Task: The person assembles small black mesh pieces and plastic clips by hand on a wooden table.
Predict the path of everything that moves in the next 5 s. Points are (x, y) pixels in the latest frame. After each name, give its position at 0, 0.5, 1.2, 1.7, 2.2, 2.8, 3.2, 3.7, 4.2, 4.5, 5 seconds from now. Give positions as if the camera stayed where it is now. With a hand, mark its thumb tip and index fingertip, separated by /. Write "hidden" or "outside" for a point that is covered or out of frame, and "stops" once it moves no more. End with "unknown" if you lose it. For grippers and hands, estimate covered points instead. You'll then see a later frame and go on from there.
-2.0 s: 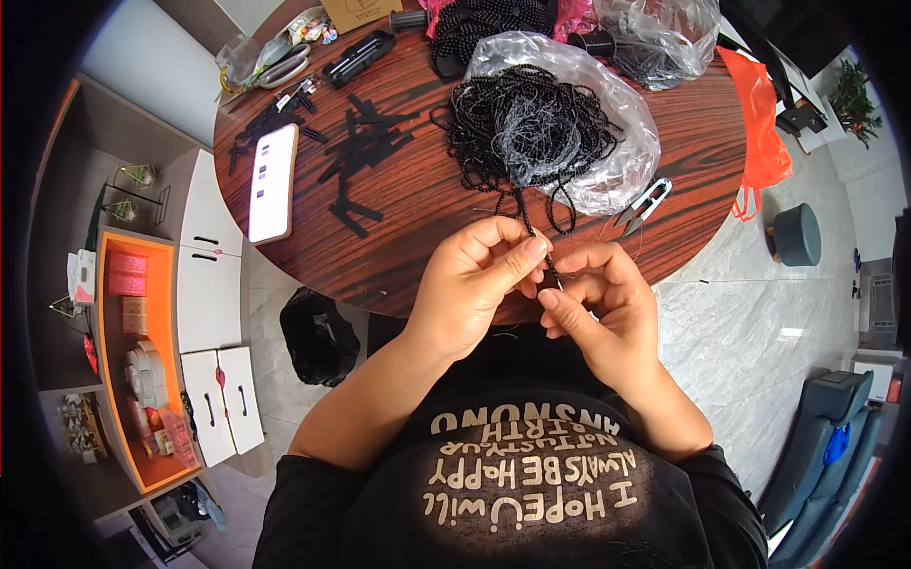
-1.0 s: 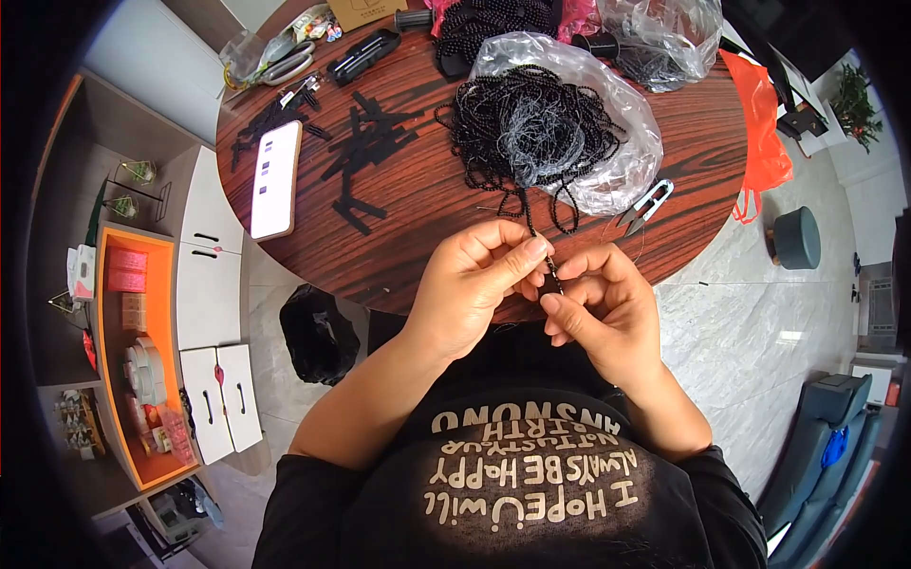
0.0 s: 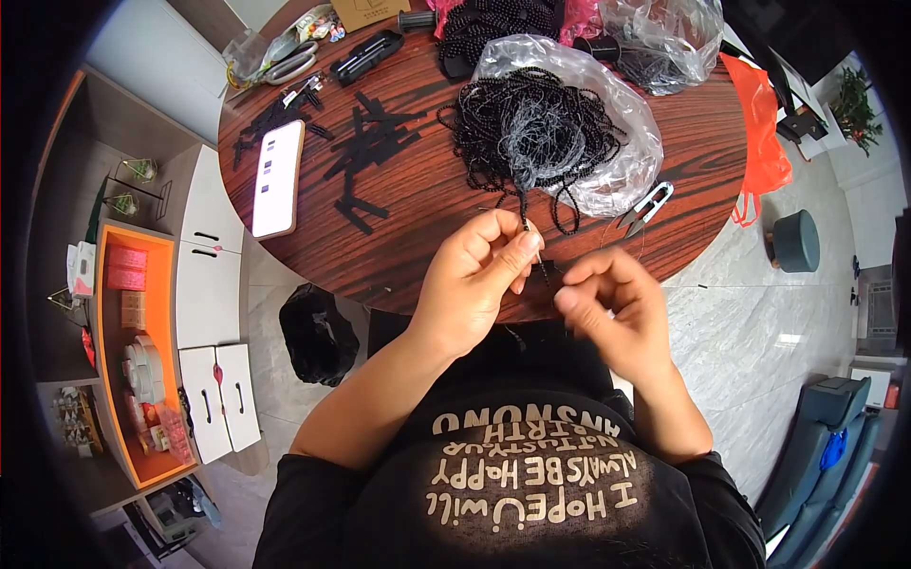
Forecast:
black beaded fabric strip: (551, 286) (551, 286) (551, 286) (551, 286) (551, 286) (551, 286) (551, 286) (514, 273) (440, 246) (421, 288) (410, 298)
threaded beading needle: (556, 274) (552, 265) (562, 268) (553, 264) (552, 253) (561, 270) (607, 261) (741, 305) (838, 347) (873, 367) (862, 323)
strand of small black beads: (525, 223) (524, 224) (526, 230) (533, 238) (532, 230) (445, 167) (445, 185) (455, 209) stops
left hand: (532, 246)/(536, 242) (524, 239)/(539, 238) (505, 223)/(528, 225) (521, 237)/(535, 234) (533, 253)/(543, 244) (427, 179)/(440, 178) (412, 181)/(408, 174) (505, 277)/(508, 261) (427, 267)/(433, 249) (399, 292)/(413, 274) (392, 309)/(413, 296)
right hand: (560, 302)/(562, 275) (561, 286)/(563, 280) (596, 275)/(592, 263) (566, 287)/(567, 284) (560, 274)/(563, 266) (580, 290)/(578, 290) (610, 285)/(610, 282) (725, 299)/(724, 294) (884, 367)/(882, 377) unknown

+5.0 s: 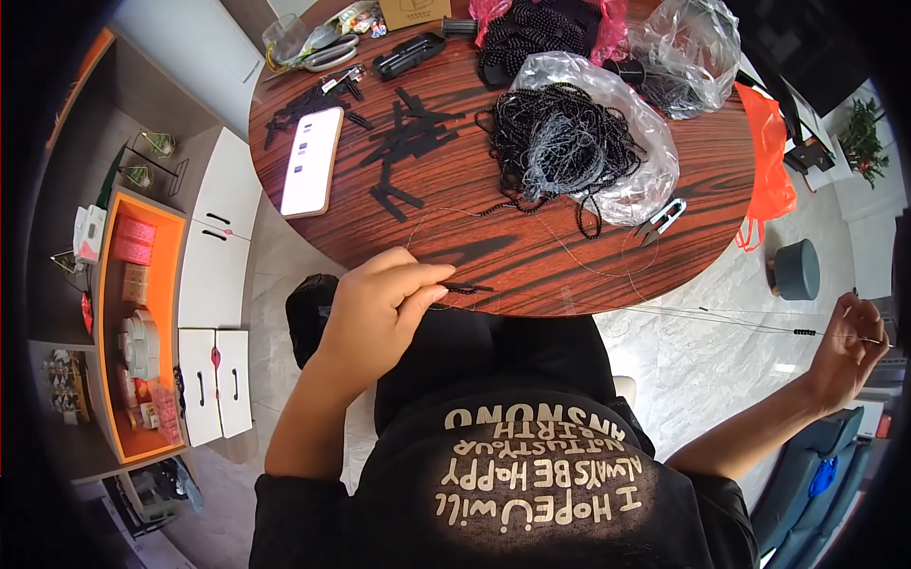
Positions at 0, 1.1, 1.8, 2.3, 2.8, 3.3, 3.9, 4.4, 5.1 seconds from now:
black beaded fabric strip: (458, 287) (453, 250) (516, 293) (541, 291) (552, 278) (546, 274) (551, 281) (532, 266) (550, 284)
threaded beading needle: (863, 339) (812, 331) hidden hidden (594, 292) (591, 292) (597, 280) hidden hidden
left hand: (429, 300)/(453, 288) (431, 256)/(439, 241) (484, 296)/(491, 297) (516, 315)/(519, 299) (533, 296)/(533, 291) (520, 280)/(526, 296) (531, 290)/(530, 290) (507, 264)/(531, 276) (530, 282)/(545, 281)
right hand: (879, 337)/(878, 323) (859, 300)/(860, 292) (576, 303)/(567, 285) (561, 288)/(557, 287) (558, 297)/(558, 291) (556, 297)/(555, 294) (574, 293)/(574, 291) (576, 316)/(577, 316) (575, 264)/(572, 273)

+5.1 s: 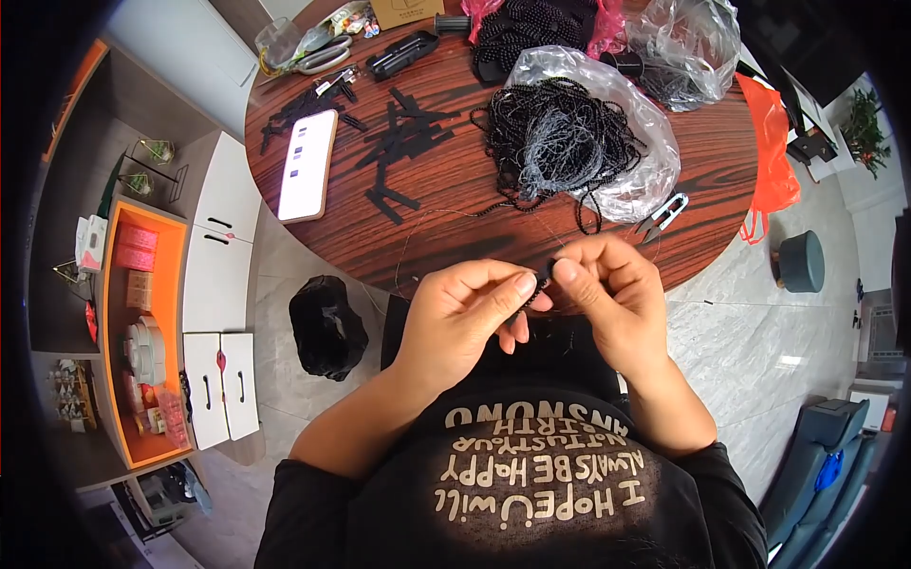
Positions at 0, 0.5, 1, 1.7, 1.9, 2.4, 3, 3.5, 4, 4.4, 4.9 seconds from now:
black beaded fabric strip: (539, 282) (536, 275) (540, 279) (546, 292) (554, 294) (537, 309) (513, 335) (517, 308) (546, 322) (556, 330) (556, 337)
threaded beading needle: hidden (548, 289) (546, 291) (546, 302) (537, 281) (619, 256) hidden hidden (569, 317) (562, 322) (558, 328)
left hand: (521, 280)/(538, 278) (522, 290)/(526, 277) (522, 295)/(523, 284) (521, 307)/(527, 295) (524, 305)/(536, 295) (518, 311)/(524, 304) (506, 325)/(515, 325) (502, 310)/(513, 297) (523, 325)/(534, 311) (536, 327)/(546, 315) (539, 330)/(549, 320)
right hand: (565, 261)/(562, 270) (579, 322)/(570, 302) (574, 321)/(568, 302) (566, 323)/(566, 306) (556, 312)/(558, 309) (647, 242)/(645, 236) (849, 262)/(854, 258) (802, 264)/(798, 262) (588, 318)/(582, 310) (574, 326)/(571, 318) (565, 333)/(562, 321)

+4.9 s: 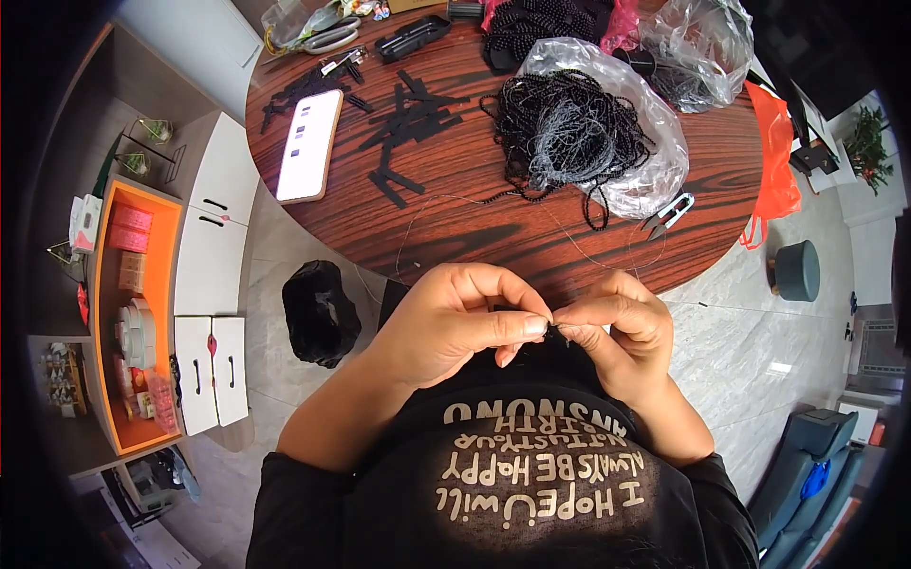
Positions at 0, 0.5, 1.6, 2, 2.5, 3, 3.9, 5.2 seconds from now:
black beaded fabric strip: (554, 334) (556, 335) (365, 248) (497, 278) (511, 253) (511, 253) hidden hidden
threaded beading needle: (554, 324) (552, 326) hidden hidden hidden hidden (644, 271) (620, 287)
strand of small black beads: (500, 195) (500, 195) hidden hidden (493, 195) (580, 252) (602, 231) (613, 242)
left hand: (536, 326)/(546, 317) (533, 327)/(543, 318) (361, 254)/(365, 243) (484, 279)/(486, 275) (462, 211)/(458, 201) (563, 300)/(573, 294) (579, 219)/(607, 234) (583, 218)/(609, 247)
right hand: (561, 330)/(559, 318) (559, 318)/(566, 308) (840, 281)/(836, 266) (844, 284)/(840, 270) (804, 272)/(796, 256) (564, 353)/(573, 335) (636, 278)/(639, 281) (635, 312)/(633, 308)

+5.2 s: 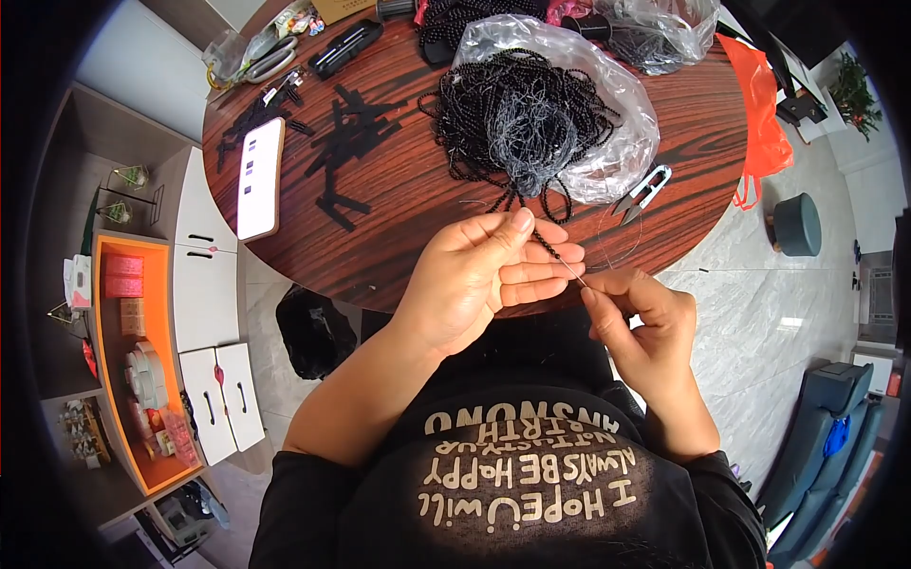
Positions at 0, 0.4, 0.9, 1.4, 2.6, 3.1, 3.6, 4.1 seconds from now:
threaded beading needle: (575, 275) (572, 278) (567, 278) (558, 264) (543, 265) stops
strand of small black beads: (541, 239) (543, 246) (545, 248) (535, 224) (528, 229) stops
left hand: (519, 211)/(554, 235) (526, 215)/(560, 243) (531, 222)/(562, 246) (545, 239)/(566, 244) (522, 224)/(537, 219) stops
right hand: (595, 299)/(591, 295) (589, 302)/(590, 302) (579, 299)/(584, 306) (564, 285)/(576, 279) (538, 293)/(553, 258) (537, 301)/(552, 266) unknown

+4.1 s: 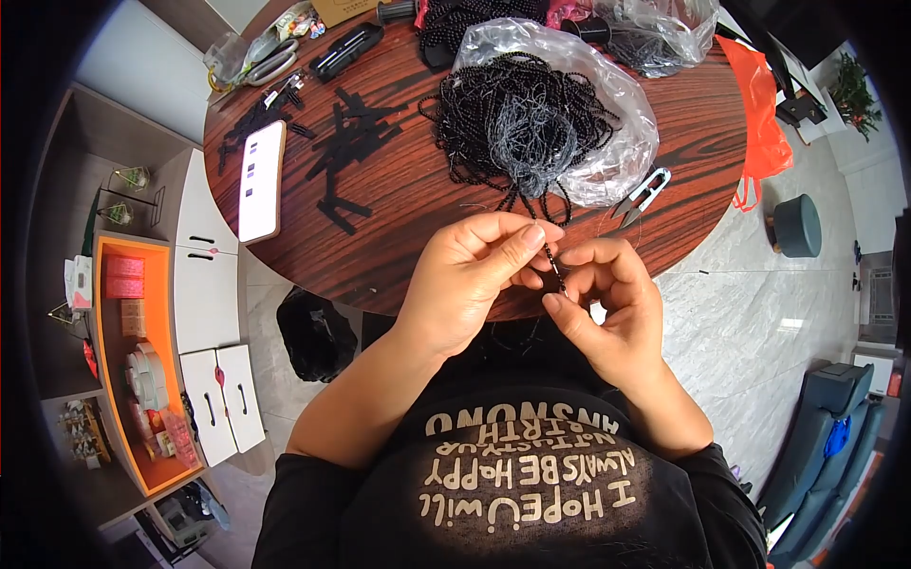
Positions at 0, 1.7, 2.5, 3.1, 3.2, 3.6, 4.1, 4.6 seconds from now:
threaded beading needle: (557, 275) hidden (558, 243) (562, 243) (565, 245) (563, 241) (563, 235) (552, 252)
strand of small black beads: (544, 243) (540, 209) (542, 207) (550, 210) (552, 210) (553, 213) (551, 208) (540, 202)
left hand: (533, 234)/(554, 232) (530, 219)/(556, 224) (533, 226)/(554, 220) (538, 231)/(560, 221) (541, 232)/(563, 223) (546, 241)/(565, 231) (556, 247)/(567, 241) (533, 232)/(551, 228)

